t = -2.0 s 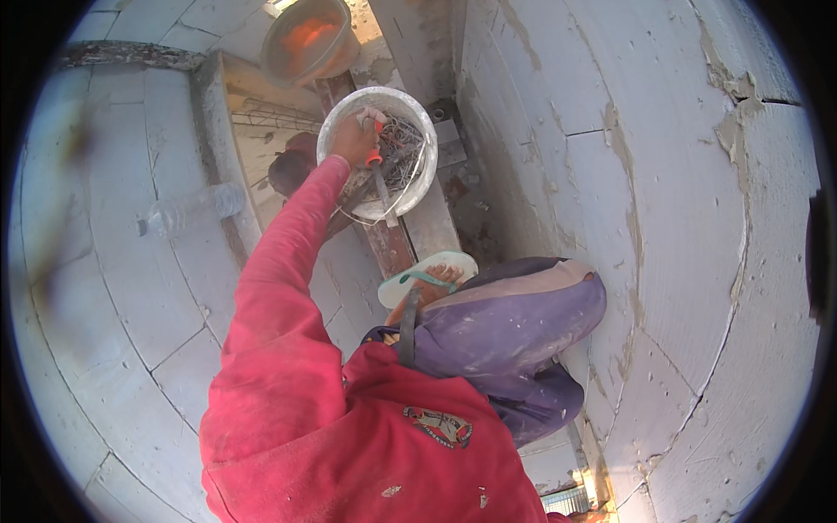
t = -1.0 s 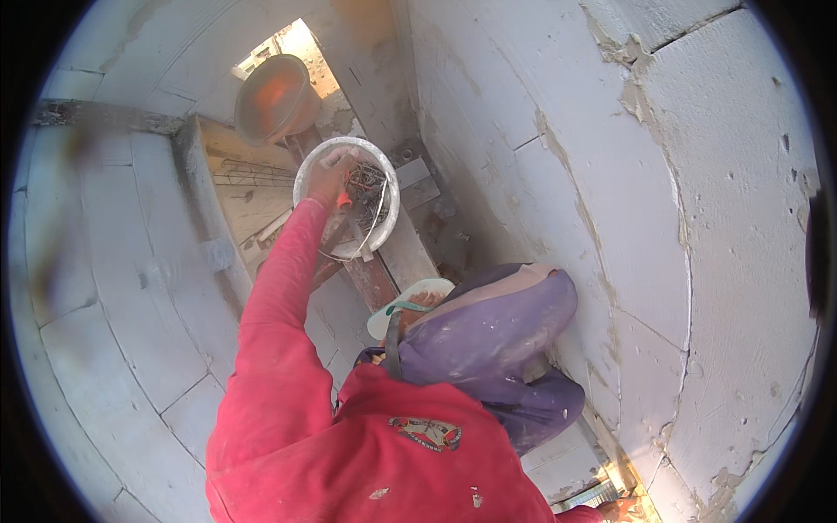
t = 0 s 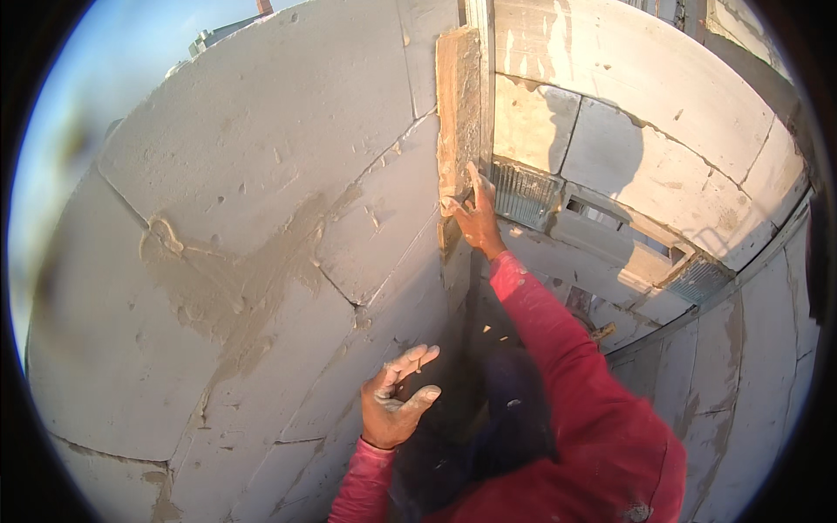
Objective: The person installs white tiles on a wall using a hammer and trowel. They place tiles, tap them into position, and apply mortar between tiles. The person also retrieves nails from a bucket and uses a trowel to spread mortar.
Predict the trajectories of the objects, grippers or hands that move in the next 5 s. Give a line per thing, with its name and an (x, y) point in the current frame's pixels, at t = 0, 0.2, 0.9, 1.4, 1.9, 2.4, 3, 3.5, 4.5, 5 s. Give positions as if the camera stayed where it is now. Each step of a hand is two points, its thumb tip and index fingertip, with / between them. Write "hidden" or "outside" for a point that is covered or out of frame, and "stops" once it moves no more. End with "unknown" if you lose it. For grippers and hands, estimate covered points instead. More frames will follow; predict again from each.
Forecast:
claw hammer with wooden handle: hidden hidden (546, 397) (531, 397) (538, 293) (499, 213) (501, 215) (504, 221) (503, 215) (521, 212)
short mortar-stained wooden board: (458, 111) (449, 116) (432, 141) (441, 114) (444, 112) (438, 103) (435, 102) (461, 123) (455, 121) (464, 127)
metal nails: (417, 367) (459, 237) hidden hidden hidden hidden hidden hidden hidden hidden
left hand: (427, 371)/(426, 353) (482, 231)/(485, 220) (441, 182)/(444, 165) (464, 176)/(466, 172) (466, 179)/(460, 180) (455, 178)/(456, 180) (456, 179)/(457, 179) (462, 64)/(466, 21) (453, 52)/(445, 24) (456, 52)/(449, 25)
right hand: (451, 202)/(476, 167) (453, 199)/(476, 164) (593, 393)/(595, 394) (541, 418)/(544, 414) (535, 334)/(533, 330) (498, 259)/(499, 249) (498, 260)/(503, 247) (496, 264)/(502, 248) (493, 259)/(500, 246) (497, 257)/(502, 249)

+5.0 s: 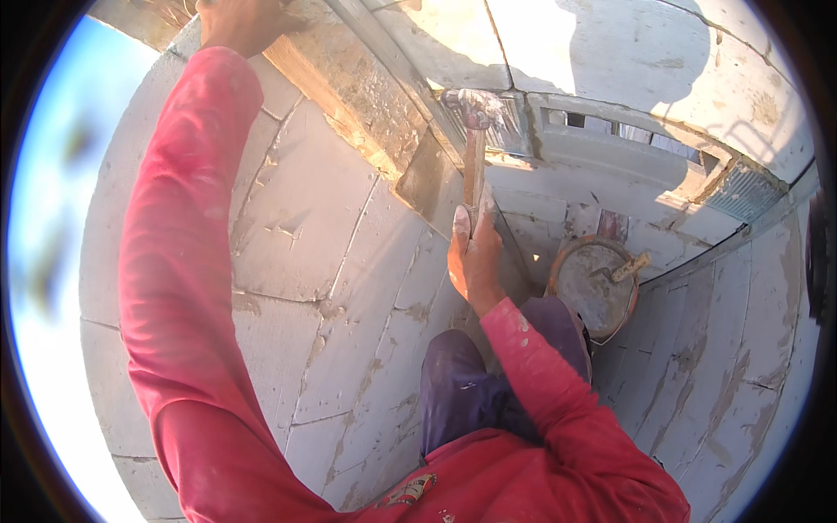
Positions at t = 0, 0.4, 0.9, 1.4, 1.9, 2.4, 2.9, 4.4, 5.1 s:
claw hammer with wooden handle: (475, 153) (477, 157) (485, 157) (513, 160) (482, 166) (442, 178) (448, 175) (443, 184) (489, 91)
short mortar-stained wooden board: (356, 89) (355, 90) (341, 93) (356, 93) (351, 92) (355, 89) (356, 87) (356, 91) (325, 40)
left hand: (299, 23)/(279, 3) (297, 24)/(277, 2) (293, 22)/(274, 5) (297, 21)/(278, 4) (297, 20)/(278, 3) (300, 16)/(278, 1) (300, 18)/(278, 2) (300, 19)/(278, 3) (288, 2)/outside
right hand: (456, 216)/(467, 202) (460, 217)/(475, 202) (460, 216)/(483, 192) (462, 218)/(479, 197) (455, 220)/(471, 197) (458, 221)/(474, 203) (452, 224)/(468, 206) (447, 236)/(461, 216) (420, 134)/(440, 140)

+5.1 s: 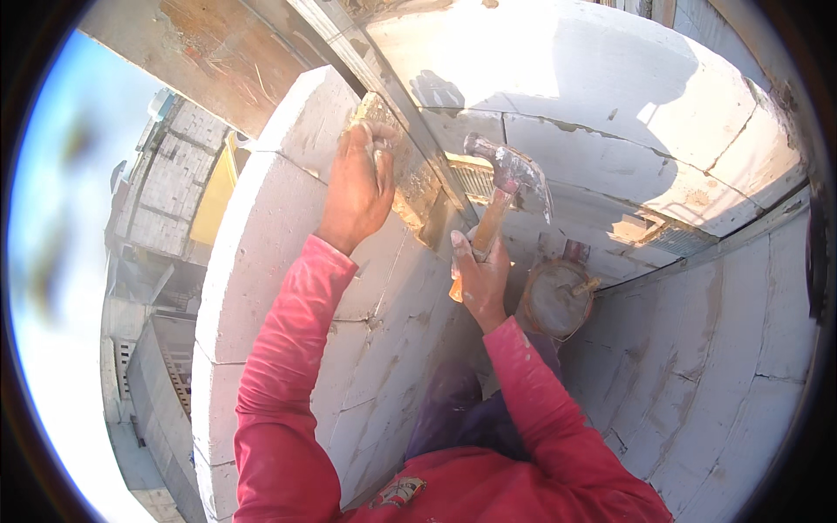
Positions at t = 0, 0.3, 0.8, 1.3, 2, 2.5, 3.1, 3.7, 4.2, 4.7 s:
claw hammer with wooden handle: (496, 209) (454, 178) (444, 162) (439, 187) (408, 191) (419, 184) (426, 186) (419, 189) (406, 202) (417, 198)
metal nails: hidden (413, 193) (399, 186) hidden hidden hidden hidden hidden (258, 96) (258, 100)
left hand: (381, 145)/(387, 134) (406, 179)/(428, 172) (386, 206)/(408, 183) (369, 139)/(374, 130) (370, 140)/(375, 133) (369, 143)/(377, 133) (256, 177)/(222, 144) (314, 159)/(249, 140) (345, 153)/(300, 97) (341, 149)/(297, 102)
right hand: (456, 236)/(465, 236) (415, 216)/(421, 211) (410, 196)/(417, 201) (412, 224)/(422, 224) (388, 229)/(398, 228) (400, 221)/(410, 222) (400, 224)/(420, 208) (390, 221)/(403, 218) (395, 211)/(394, 216) (392, 224)/(406, 220)

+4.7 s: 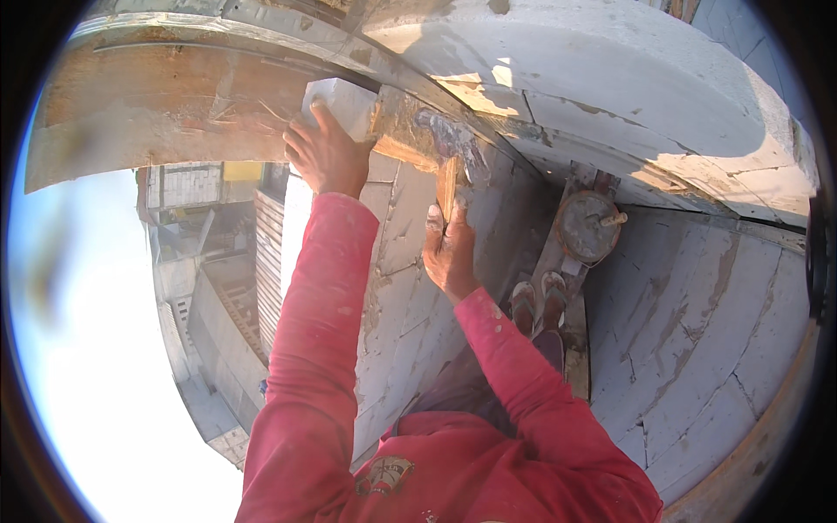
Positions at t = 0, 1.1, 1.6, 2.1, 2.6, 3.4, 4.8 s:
claw hammer with wooden handle: (449, 180) (459, 180) (436, 182) (448, 186) (480, 193) (449, 181) (429, 182)

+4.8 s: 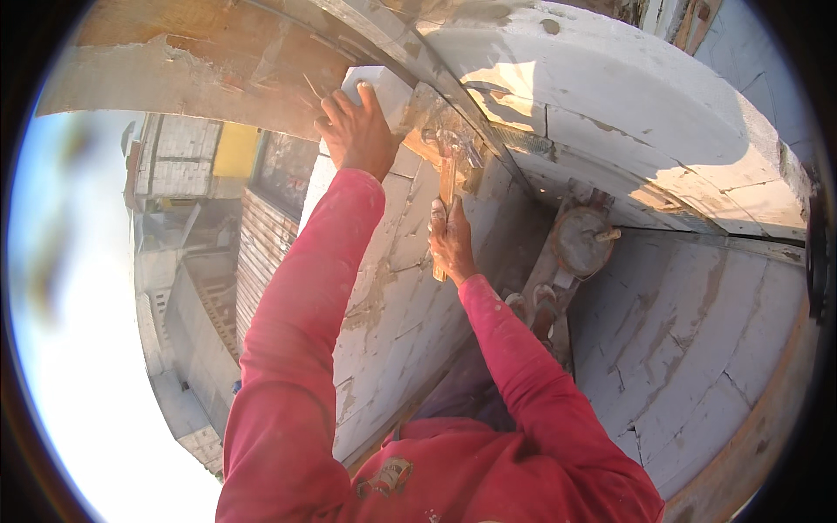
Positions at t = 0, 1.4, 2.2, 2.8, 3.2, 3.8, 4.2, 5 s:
broken piece of white block: (564, 278) (564, 278) (564, 278) (561, 283) (527, 294) (482, 342) (443, 301) (473, 395)
left hand: (390, 129)/(358, 89) (440, 170)/(407, 132) (543, 322)/(543, 316) (519, 304)/(521, 304) (528, 294)/(528, 297) (501, 334)/(494, 332) (466, 306)/(457, 300) (457, 404)/(482, 373)

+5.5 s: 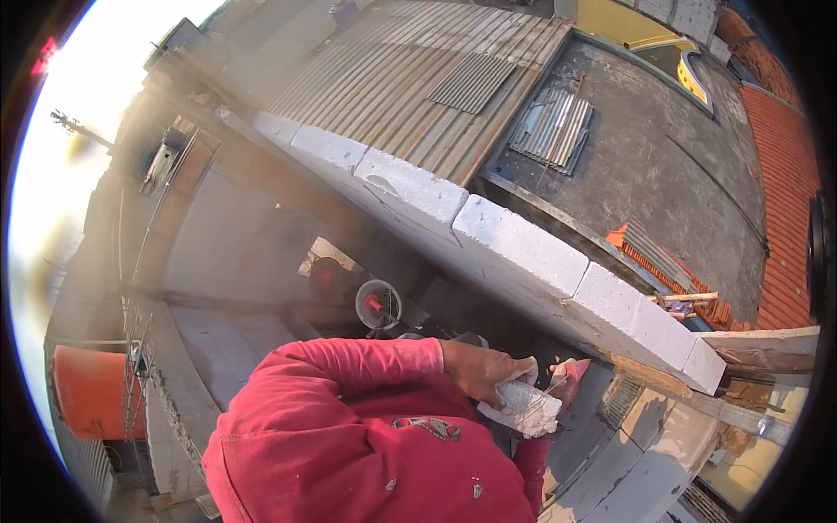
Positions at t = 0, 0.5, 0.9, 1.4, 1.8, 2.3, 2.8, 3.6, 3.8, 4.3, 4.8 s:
broken piece of white block: (522, 408) (435, 329) (369, 315) (388, 309) (390, 307) (380, 305) (380, 305) hidden hidden hidden hidden
left hand: (503, 411)/(526, 383) (434, 345)/(441, 324) (373, 321)/(376, 320) (392, 312)/(386, 320) (400, 315)/(389, 315) (386, 330)/(374, 333) (398, 352)/(396, 352) (394, 315)/(396, 312) (390, 302)/(391, 299) (449, 319)/(453, 311) (488, 389)/(492, 384)
right hand: (554, 359)/(555, 354) (465, 352)/(463, 333) (423, 342)/(426, 332) (469, 352)/(476, 353) (453, 342)/(462, 343) (460, 348)/(466, 347) (491, 362)/(493, 357) (492, 391)/(495, 385) (483, 413)/(487, 409) (486, 432)/(487, 432) (531, 442)/(535, 444)

